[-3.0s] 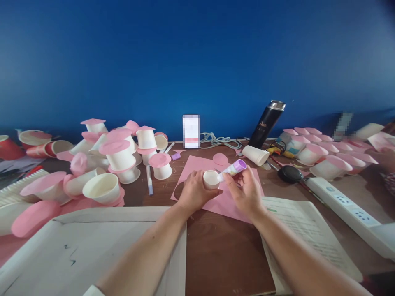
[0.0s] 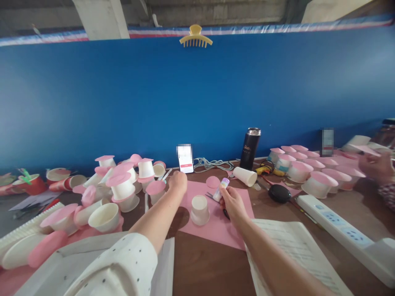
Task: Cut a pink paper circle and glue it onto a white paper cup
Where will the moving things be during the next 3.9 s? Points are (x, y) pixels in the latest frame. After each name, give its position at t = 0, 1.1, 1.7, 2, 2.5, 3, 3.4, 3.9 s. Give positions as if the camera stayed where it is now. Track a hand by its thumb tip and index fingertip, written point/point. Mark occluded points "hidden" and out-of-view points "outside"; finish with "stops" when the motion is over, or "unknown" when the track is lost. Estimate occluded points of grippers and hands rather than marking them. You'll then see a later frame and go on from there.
purple glue stick: (221, 190) (217, 192) (214, 191) (212, 192) (210, 193) (234, 188) (226, 185) (219, 177)
purple glue stick cap: hidden (202, 201) (201, 200) (201, 200) (200, 200) (229, 182) (219, 180) hidden
left hand: (184, 180)/(182, 178) (202, 206)/(202, 194) (204, 207)/(202, 194) (203, 207)/(201, 194) (204, 206)/(202, 194) (181, 190)/(178, 181) (181, 193)/(184, 190) (182, 194)/(186, 192)
right hand: (220, 184)/(219, 191) (218, 192)/(220, 190) (216, 191)/(218, 189) (214, 193)/(218, 192) (213, 193)/(216, 194) (240, 184)/(237, 185) (225, 185)/(226, 184) (213, 173)/(216, 171)

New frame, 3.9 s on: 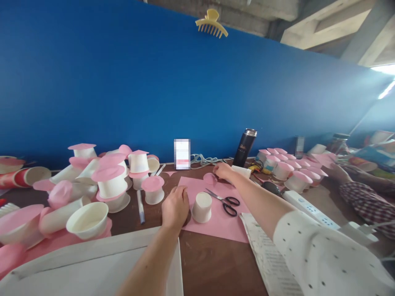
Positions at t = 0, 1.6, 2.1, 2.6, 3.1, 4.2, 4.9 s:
purple glue stick: (220, 174) (202, 174) stops
pink paper circle: (209, 178) (208, 181) (207, 181) (195, 182) hidden (187, 193) (187, 191)
left hand: (184, 191)/(186, 189) (188, 194)/(189, 194) (185, 194)/(187, 193) (176, 194)/(178, 187) (175, 197)/(177, 188) (184, 200)/(180, 194) (182, 205)/(183, 200)
right hand: (210, 170)/(213, 168) (203, 178)/(214, 180) (204, 174)/(209, 179) (188, 178)/(190, 181) unknown

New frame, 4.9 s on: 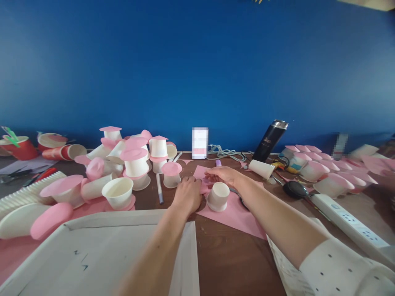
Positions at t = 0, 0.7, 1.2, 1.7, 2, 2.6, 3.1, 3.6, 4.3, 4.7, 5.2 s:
pink paper circle: (204, 180) (203, 169) (226, 176) (234, 178) (228, 183) (221, 181) (226, 189) (226, 185) (222, 189) stops
left hand: (199, 193)/(200, 188) (197, 176)/(199, 178) (216, 187)/(224, 181) (212, 177)/(213, 170) (216, 174)/(212, 187) (213, 176)/(205, 184) (218, 179)/(209, 189) (217, 181)/(210, 186) (216, 183)/(208, 189) (218, 184)/(210, 189) (220, 186)/(212, 190)
right hand: (205, 171)/(206, 173) (208, 165)/(209, 167) (240, 172)/(237, 179) (248, 179)/(249, 187) (242, 182)/(241, 191) (241, 179)/(236, 188) (240, 183)/(242, 191) (240, 182)/(241, 192) (233, 186)/(236, 195) (233, 186)/(237, 195) (231, 189)/(236, 198)

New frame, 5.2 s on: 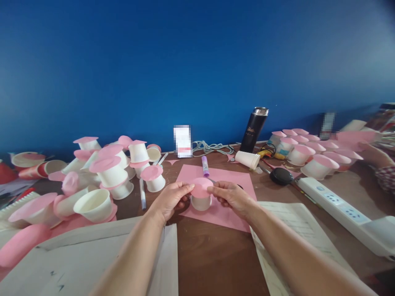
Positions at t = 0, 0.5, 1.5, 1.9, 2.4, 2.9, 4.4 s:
left hand: (196, 185)/(191, 189) (201, 192)/(189, 195) (202, 192)/(192, 198) (202, 193)/(193, 197) (202, 192)/(196, 197) stops

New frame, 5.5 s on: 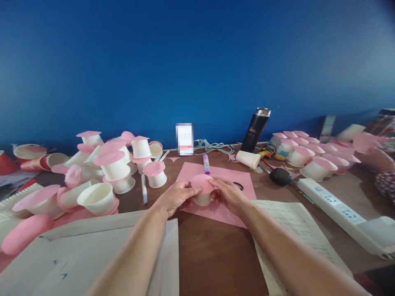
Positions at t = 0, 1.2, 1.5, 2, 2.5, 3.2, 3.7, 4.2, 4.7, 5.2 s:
left hand: (204, 187)/(198, 191) (202, 181)/(197, 191) (201, 181)/(196, 191) (194, 174)/(191, 177) (199, 180)/(202, 179) (199, 182)/(202, 183) (199, 181)/(202, 179) (199, 182)/(200, 182) (201, 183)/(204, 179) (201, 183)/(203, 182)
right hand: (209, 179)/(205, 181) (209, 180)/(207, 181) (211, 176)/(208, 183) (208, 176)/(207, 183) (208, 177)/(205, 182) (206, 183)/(200, 178) (206, 185)/(200, 178) stops

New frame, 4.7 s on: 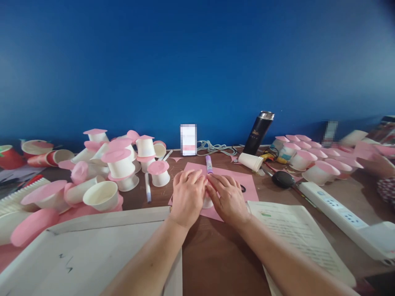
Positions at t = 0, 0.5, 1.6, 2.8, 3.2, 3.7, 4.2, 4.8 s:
white paper cup: (207, 200) (207, 200) (207, 200) (205, 196) (204, 188) (204, 186) (202, 187) (211, 191)
pink paper circle: (206, 187) (206, 187) (206, 188) (205, 186) (204, 182) (204, 181) (205, 179) (214, 185)
left hand: (205, 183)/(208, 179) (205, 183)/(207, 182) (205, 183)/(206, 182) (205, 204)/(202, 179) (207, 193)/(202, 174) (203, 186)/(202, 168) (206, 189)/(198, 173) (210, 194)/(208, 179)
right hand: (209, 187)/(206, 177) (209, 187)/(206, 179) (209, 189)/(206, 177) (227, 175)/(227, 166) (229, 177)/(230, 165) (220, 185)/(226, 168) (212, 190)/(221, 167) (211, 191)/(216, 169)

